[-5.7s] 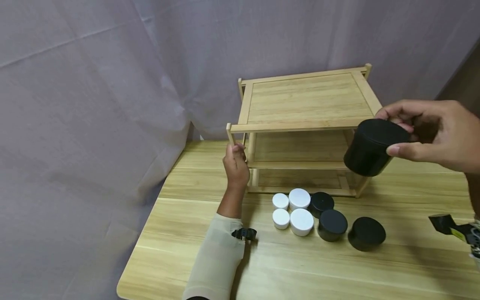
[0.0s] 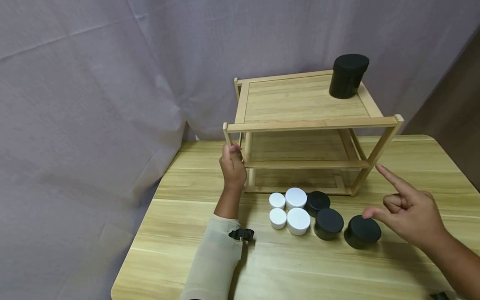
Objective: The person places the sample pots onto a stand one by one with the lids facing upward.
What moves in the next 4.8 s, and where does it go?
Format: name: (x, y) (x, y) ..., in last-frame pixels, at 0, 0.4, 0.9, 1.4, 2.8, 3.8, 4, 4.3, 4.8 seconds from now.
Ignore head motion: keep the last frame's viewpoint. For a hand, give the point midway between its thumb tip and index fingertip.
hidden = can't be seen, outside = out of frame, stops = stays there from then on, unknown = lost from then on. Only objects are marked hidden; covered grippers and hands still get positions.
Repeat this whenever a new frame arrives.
large black pot: (362, 232) (362, 232) (362, 232) (362, 232) (362, 232) (369, 232) (372, 229) (375, 219) (377, 206)
right hand: (377, 190) (361, 210) (364, 218) (363, 226) (366, 227) (371, 228) (374, 225) (377, 215) (382, 201)

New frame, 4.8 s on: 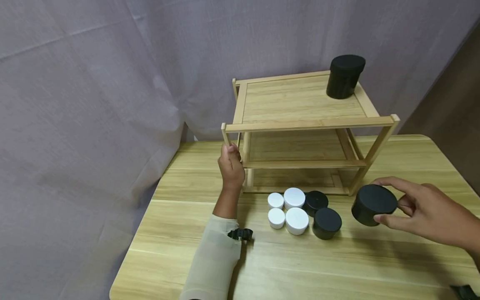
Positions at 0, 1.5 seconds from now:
large black pot: (374, 205) (372, 169)
right hand: (379, 200) (380, 160)

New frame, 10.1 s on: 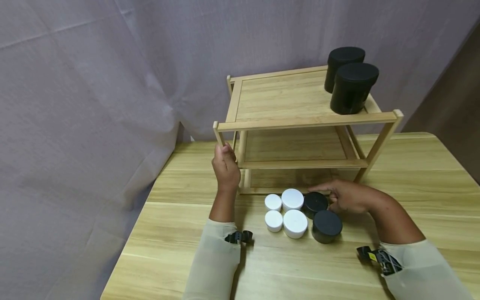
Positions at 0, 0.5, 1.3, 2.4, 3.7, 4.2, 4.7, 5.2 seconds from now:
small glossy black pot: (316, 203) (318, 204) (329, 198) (334, 195) (340, 176) (343, 168) (345, 162) (340, 155)
right hand: (325, 201) (328, 202) (339, 197) (340, 193) (348, 174) (352, 168) (354, 163) (348, 157)

